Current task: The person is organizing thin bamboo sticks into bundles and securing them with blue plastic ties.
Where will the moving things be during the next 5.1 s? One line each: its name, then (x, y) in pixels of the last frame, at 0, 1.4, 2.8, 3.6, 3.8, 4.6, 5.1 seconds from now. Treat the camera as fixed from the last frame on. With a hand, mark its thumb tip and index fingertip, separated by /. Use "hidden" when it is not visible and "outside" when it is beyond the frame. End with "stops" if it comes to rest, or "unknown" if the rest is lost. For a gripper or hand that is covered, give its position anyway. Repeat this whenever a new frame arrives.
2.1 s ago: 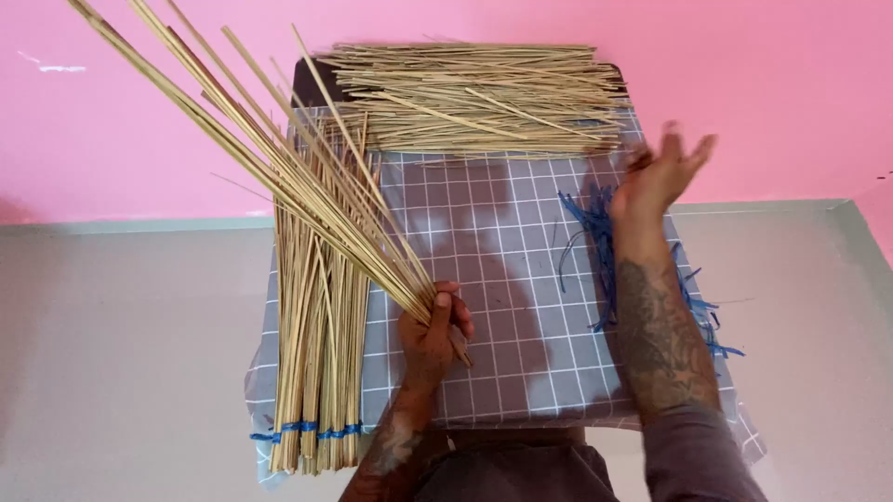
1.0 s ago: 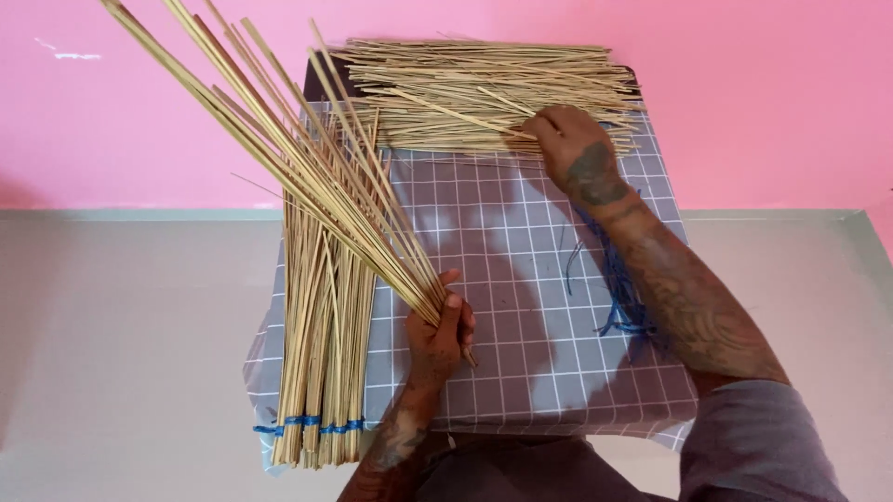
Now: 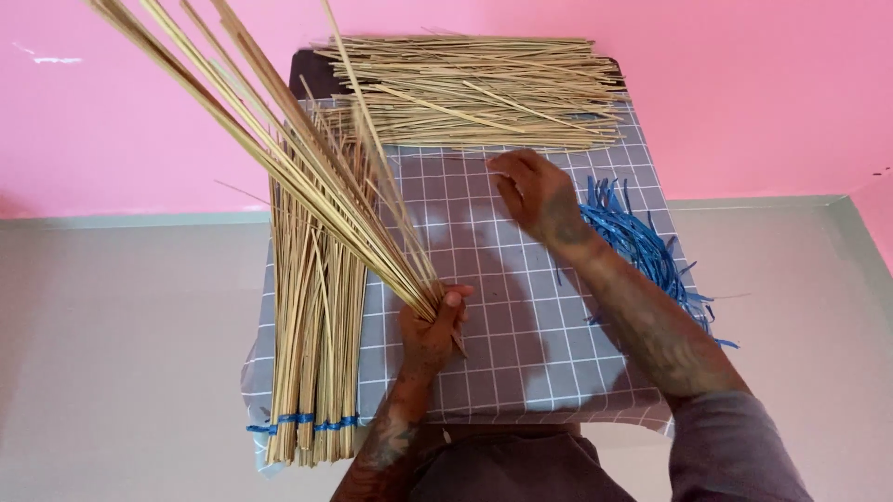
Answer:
bundle of bamboo sticks: (314, 181) (314, 170) (313, 171) (353, 165) (340, 173) (278, 177) (267, 198)
thin bamboo stick: hidden hidden hidden (474, 203) (451, 209) hidden hidden
left hand: (452, 290)/(467, 290) (470, 294)/(460, 276) (455, 298)/(467, 292) (487, 310)/(473, 295) (473, 302)/(472, 293) (453, 297)/(460, 295) (452, 296)/(462, 300)
right hand: (494, 181)/(490, 173) (497, 251)/(483, 252) (501, 158)/(507, 153) (476, 306)/(466, 295) (494, 287)/(485, 286) (500, 146)/(499, 145) (489, 139)/(488, 135)

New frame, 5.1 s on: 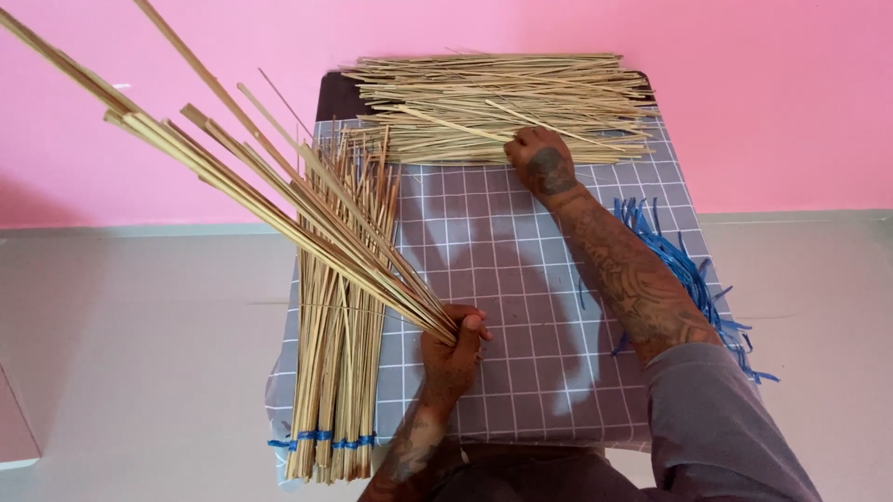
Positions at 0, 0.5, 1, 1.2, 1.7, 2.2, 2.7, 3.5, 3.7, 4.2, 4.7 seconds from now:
bundle of bamboo sticks: (293, 216) (299, 208) (327, 191) (349, 184) (374, 187) (335, 196) (346, 196) (354, 190) (347, 188) (302, 202) (305, 205)
thin bamboo stick: hidden hidden (547, 108) (526, 164) (466, 204) (432, 212) (432, 215) hidden hidden hidden hidden
left hand: (473, 316)/(482, 320) (468, 312)/(482, 317) (462, 309)/(478, 312) (478, 312)/(476, 306) (482, 313)/(483, 316) (465, 313)/(478, 304) (462, 310)/(470, 291) (472, 314)/(476, 311) (459, 311)/(468, 320) stops
right hand: (512, 154)/(511, 150) (518, 142)/(518, 137) (516, 180)/(507, 177) (499, 278)/(489, 267) (511, 295)/(500, 288) (514, 162)/(517, 150) (523, 147)/(527, 143) (478, 337)/(478, 334) (512, 239)/(505, 235) (543, 153)/(546, 148) (541, 156)/(545, 144)

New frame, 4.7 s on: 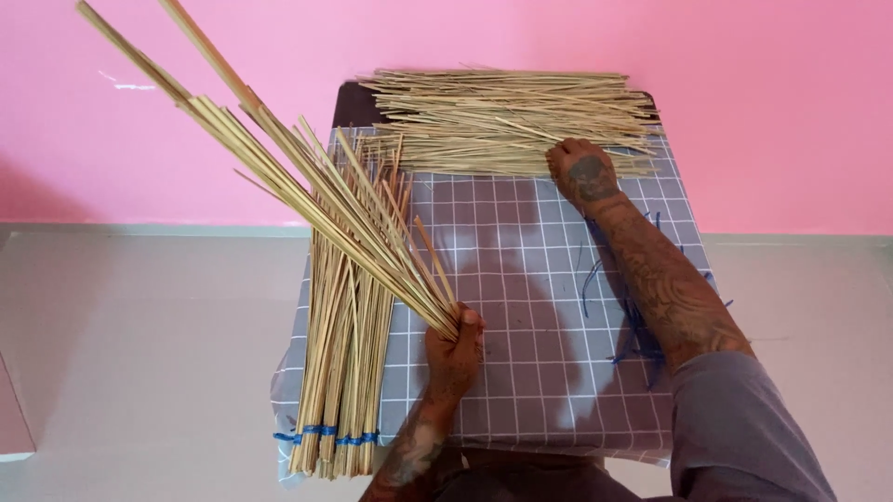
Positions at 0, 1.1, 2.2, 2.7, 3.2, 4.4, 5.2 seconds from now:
bundle of bamboo sticks: (324, 206) (361, 192) (370, 212) (376, 214) (368, 203) (425, 191) (314, 224)
thin bamboo stick: hidden (604, 159) (450, 155) (473, 149) (460, 150) (522, 163) hidden
thin bamboo stick: hidden hidden hidden hidden (571, 156) (556, 236) (611, 402)
left hand: (467, 311)/(480, 330) (480, 312)/(487, 316) (490, 325)/(492, 334) (501, 326)/(504, 320) (481, 324)/(492, 325) (514, 333)/(508, 331) (497, 319)/(477, 295)
right hand: (551, 169)/(555, 157) (572, 221)/(572, 222) (584, 150)/(585, 137) (588, 137)/(584, 132) (620, 121)/(610, 117) (541, 282)/(549, 247) (573, 362)/(564, 328)

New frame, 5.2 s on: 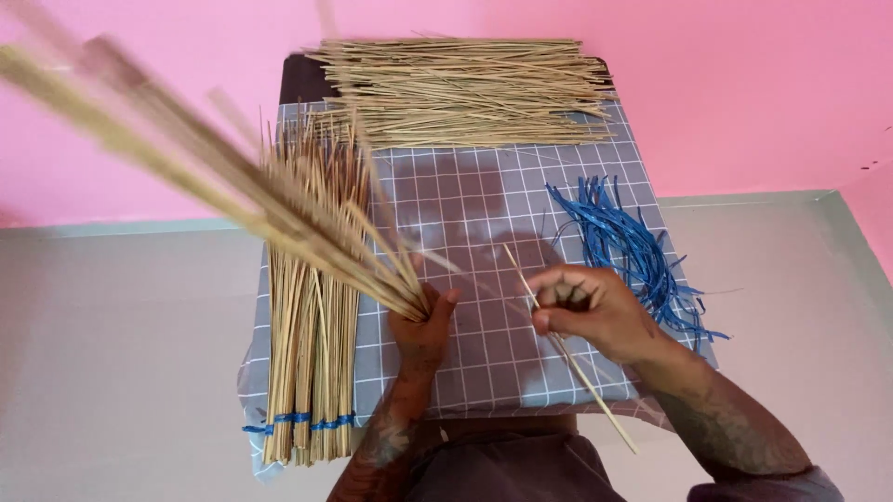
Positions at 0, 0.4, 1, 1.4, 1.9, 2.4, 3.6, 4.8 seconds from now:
bundle of bamboo sticks: (258, 202) (232, 258) (350, 173) (331, 175) (333, 175) (416, 160) (499, 197) (517, 202)
thin bamboo stick: (569, 356) (595, 385) (544, 331) (572, 165) hidden hidden hidden hidden
left hand: (457, 287)/(436, 265) (438, 289)/(394, 259) (464, 287)/(467, 279) (456, 287)/(459, 283) (450, 287)/(455, 281) (460, 286)/(468, 292) (513, 323)/(500, 264) unknown
right hand: (532, 321)/(522, 290) (556, 343)/(560, 335) (549, 280)/(541, 274) (582, 127)/(582, 131) (471, 90)/(465, 85) (479, 228)/(436, 214) (442, 299)/(451, 295) (446, 296)/(463, 317)

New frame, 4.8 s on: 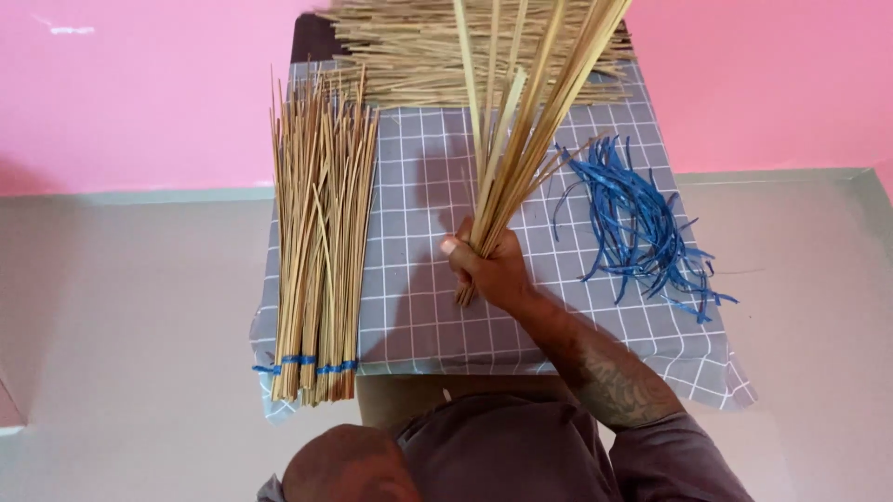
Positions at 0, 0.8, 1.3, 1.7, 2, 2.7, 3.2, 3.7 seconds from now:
bundle of bamboo sticks: (516, 146) (520, 140) (522, 140) (509, 138) (506, 135) (490, 131) (446, 133) (516, 142)
right hand: (447, 238)/(463, 261) (449, 245)/(460, 268) (445, 249)/(456, 272) (444, 252)/(455, 271) (443, 257)/(456, 265) (451, 257)/(452, 260) (428, 273)/(446, 278) (489, 256)/(486, 258)

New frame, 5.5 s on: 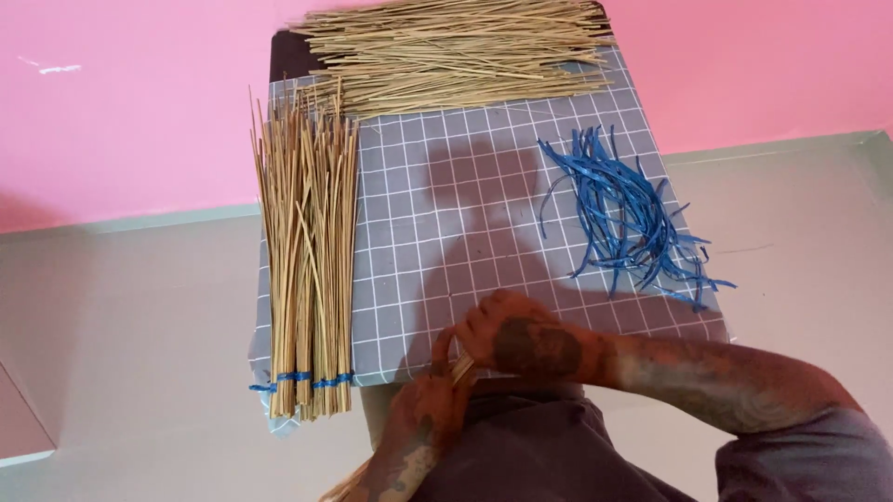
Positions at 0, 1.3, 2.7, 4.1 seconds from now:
bundle of bamboo sticks: (453, 374) (477, 330) (439, 334) (441, 331)
pile of blue plastic ties: (621, 212) (621, 212) (605, 202) (604, 182)
left hand: (473, 376)/(443, 330) (496, 343)/(485, 344) (435, 297)/(462, 313) (464, 306)/(463, 322)
right hand: (465, 358)/(462, 327) (472, 286)/(489, 296) (593, 182)/(599, 171) (589, 247)/(576, 231)

